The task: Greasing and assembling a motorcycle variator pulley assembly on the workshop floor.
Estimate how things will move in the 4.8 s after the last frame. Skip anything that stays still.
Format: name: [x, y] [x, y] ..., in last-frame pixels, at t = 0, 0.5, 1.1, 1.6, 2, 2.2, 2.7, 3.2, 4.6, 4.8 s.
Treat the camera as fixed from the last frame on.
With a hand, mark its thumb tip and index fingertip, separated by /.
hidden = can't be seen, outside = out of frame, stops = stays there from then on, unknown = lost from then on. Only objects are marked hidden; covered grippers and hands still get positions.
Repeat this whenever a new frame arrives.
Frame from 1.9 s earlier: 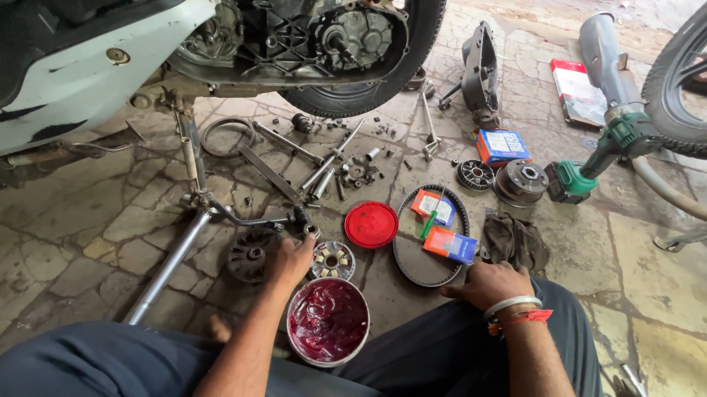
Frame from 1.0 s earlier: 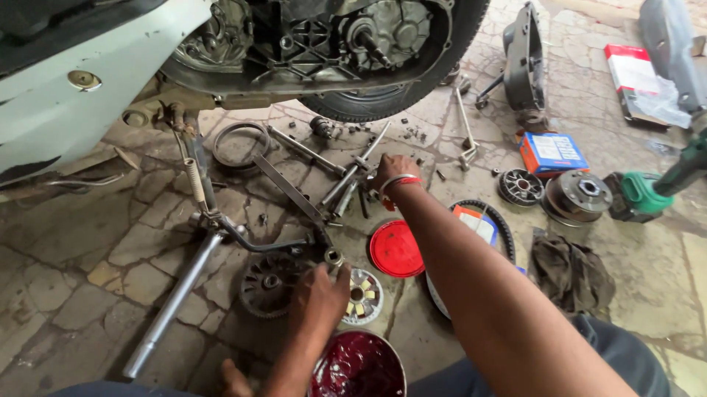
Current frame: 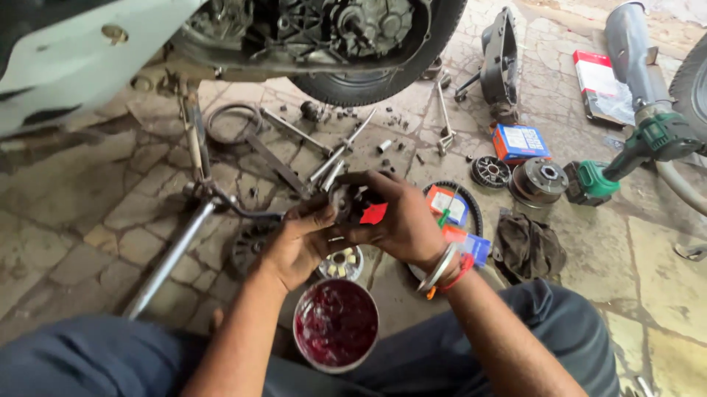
notched metal variator ramp plate: [348, 204] [306, 211] [300, 208] [333, 232] [310, 214] [311, 215] [304, 213] [315, 208] [385, 243] [389, 259]
dirty dark cloth rag: [528, 246] [528, 246] [528, 246] [528, 246] [534, 252] [535, 251] [555, 246] [588, 221] [416, 260] [424, 268]
left hand: [325, 205]/[337, 198] [307, 214]/[302, 178] [295, 208]/[286, 172] [322, 251]/[333, 171] [301, 212]/[291, 182] [305, 213]/[296, 183] [306, 212]/[302, 194] [324, 214]/[316, 201] [397, 301]/[389, 196] [401, 313]/[407, 217]
right hand: [341, 237]/[342, 183] [411, 224]/[414, 205] [358, 343]/[346, 282] [389, 286]/[391, 258] [551, 245]/[577, 256] [550, 248]/[569, 251] [625, 214]/[604, 211] [652, 187]/[642, 177] [431, 233]/[406, 202] [412, 245]/[408, 230]

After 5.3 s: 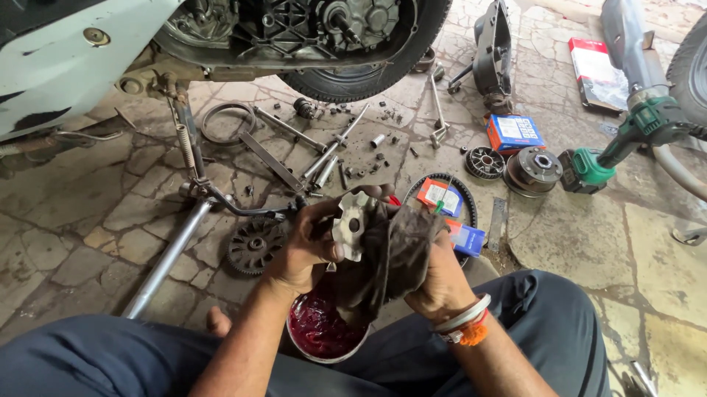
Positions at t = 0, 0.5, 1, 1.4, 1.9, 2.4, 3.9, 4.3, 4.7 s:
notched metal variator ramp plate: [352, 225] [362, 226] [345, 215] [368, 228] [332, 200] hidden hidden [398, 212] [373, 231]
dirty dark cloth rag: [392, 251] [396, 242] [402, 245] [402, 228] [436, 221] [398, 233] [401, 245] [433, 234] [411, 240]
left hand: [343, 258]/[357, 201] [370, 259]/[378, 229] [323, 228]/[343, 195] [369, 249]/[374, 213] [295, 186]/[333, 178] [356, 209]/[383, 203] [351, 205]/[356, 206] [375, 216]/[372, 209] [369, 221]/[368, 214]
right hand: [394, 233]/[389, 215] [396, 225]/[397, 222] [420, 239]/[408, 211] [391, 229]/[391, 212] [465, 194]/[457, 185] [386, 226]/[391, 216] [394, 225]/[393, 223] [440, 207]/[414, 197] [405, 220]/[400, 212]

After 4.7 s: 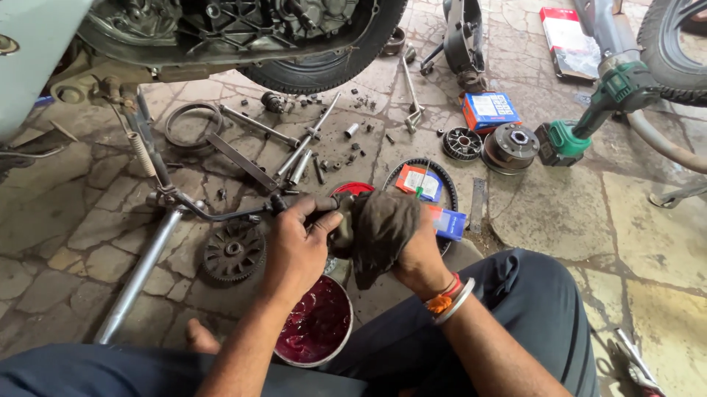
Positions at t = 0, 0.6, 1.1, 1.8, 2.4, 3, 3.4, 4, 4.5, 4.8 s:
notched metal variator ramp plate: [346, 224] [352, 235] [341, 237] [339, 243] [339, 245] [340, 244] [325, 202] [321, 203] [329, 205] [329, 204]
dirty dark cloth rag: [382, 230] [387, 241] [385, 239] [383, 243] [382, 245] [378, 245] [396, 210] [371, 231] stops
left hand: [340, 214]/[339, 207] [347, 224]/[345, 219] [338, 227]/[336, 215] [340, 231]/[334, 216] [340, 237]/[332, 224] [338, 236]/[332, 227] [312, 203]/[313, 197] [306, 205]/[309, 195] [319, 208]/[315, 196] [319, 208]/[312, 194]
right hand: [377, 210]/[372, 203] [387, 208]/[376, 206] [378, 218]/[369, 213] [373, 228]/[366, 220] [367, 238]/[363, 230] [368, 233]/[363, 225] [424, 191]/[403, 185] [378, 214]/[358, 211] [364, 221]/[360, 213] [362, 224]/[360, 213]

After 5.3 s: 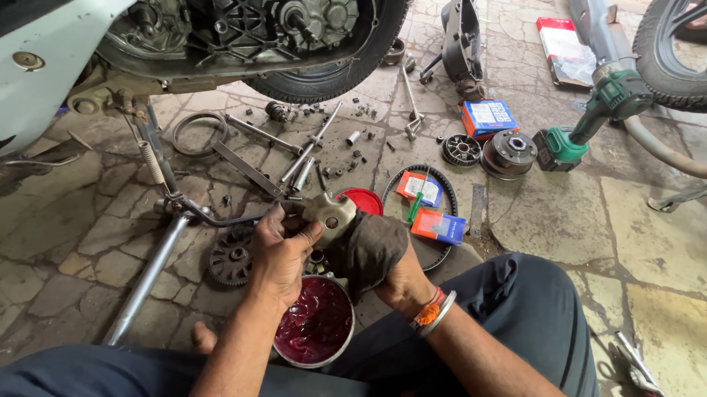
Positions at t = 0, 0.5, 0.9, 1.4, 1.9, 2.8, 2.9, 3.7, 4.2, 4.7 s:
notched metal variator ramp plate: [329, 219] [330, 214] [327, 220] [332, 229] [326, 230] [317, 218] [320, 216] [321, 208] [331, 216] [334, 214]
dirty dark cloth rag: [371, 250] [373, 240] [365, 249] [377, 239] [382, 235] [360, 246] [364, 245] [376, 240] [372, 234] [392, 220]
left hand: [322, 224]/[311, 206] [323, 220]/[311, 206] [321, 224]/[312, 208] [334, 242]/[330, 221] [322, 233]/[318, 220] [309, 214]/[306, 205] [315, 213]/[311, 203] [318, 208]/[314, 198] [334, 220]/[328, 216] [333, 215]/[324, 207]
right hand: [367, 227]/[354, 223] [367, 232]/[369, 215] [360, 227]/[356, 221] [373, 221]/[370, 216] [388, 207]/[368, 210] [359, 238]/[355, 224] [358, 242]/[362, 226] [394, 210]/[366, 207] [362, 220]/[360, 205] [394, 219]/[378, 208]

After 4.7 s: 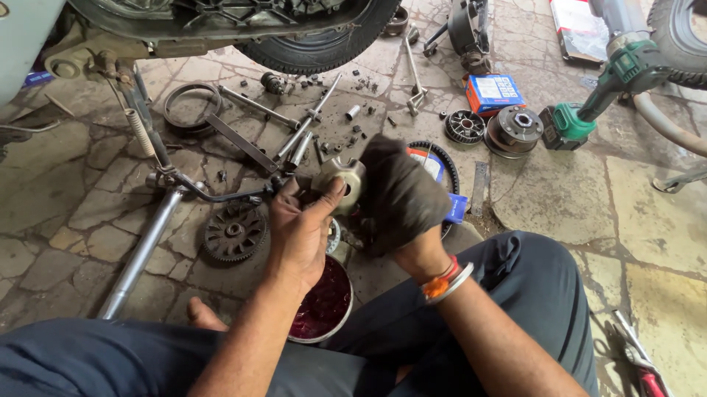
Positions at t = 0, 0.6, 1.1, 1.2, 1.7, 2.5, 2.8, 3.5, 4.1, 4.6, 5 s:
notched metal variator ramp plate: [340, 187] [347, 192] [324, 197] [324, 196] [326, 192] [328, 186] [311, 192] [320, 190] [314, 189] [305, 183] [313, 189]
dirty dark cloth rag: [400, 196] [406, 198] [377, 208] [361, 208] [390, 203] [413, 183] [354, 208] [401, 187] [373, 207] [356, 221] [388, 204]
left hand: [339, 188]/[330, 180] [345, 196]/[334, 196] [312, 175]/[323, 175] [314, 177]/[327, 177] [345, 186]/[352, 204] [292, 174]/[318, 166] [296, 174]/[334, 167] [280, 157]/[321, 148] [288, 164]/[314, 155] [287, 166]/[325, 177] [280, 159]/[316, 154]
right hand: [402, 195]/[386, 183] [410, 171]/[392, 156] [370, 224]/[364, 194] [346, 240]/[340, 209] [384, 211]/[386, 195] [404, 192]/[409, 155] [349, 224]/[355, 177] [433, 171]/[410, 158] [375, 227]/[377, 191] [340, 253]/[332, 222] [339, 193]/[332, 165]

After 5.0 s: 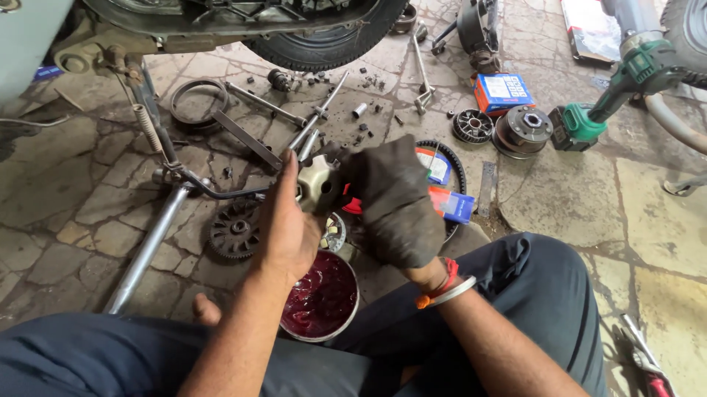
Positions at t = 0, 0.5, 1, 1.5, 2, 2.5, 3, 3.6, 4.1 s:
notched metal variator ramp plate: [318, 185] [311, 183] [322, 195] [333, 207] [315, 194] [319, 200] [332, 197] stops
dirty dark cloth rag: [394, 201] [374, 214] [374, 206] [380, 211] [421, 189] [373, 213] [377, 206] [353, 209] [403, 189]
left hand: [285, 154]/[321, 149] [274, 149]/[323, 148] [309, 166]/[309, 215] [316, 169]/[314, 223] [280, 153]/[333, 156] [300, 162]/[316, 194] [311, 163]/[311, 209] [282, 157]/[334, 159] [297, 164]/[334, 165]
right hand: [344, 189]/[338, 160] [346, 241]/[345, 186] [365, 219]/[359, 205] [348, 221]/[346, 190] [384, 201]/[392, 176] [337, 231]/[335, 185] [363, 222]/[361, 201] [357, 235]/[355, 206] [391, 194]/[392, 172]

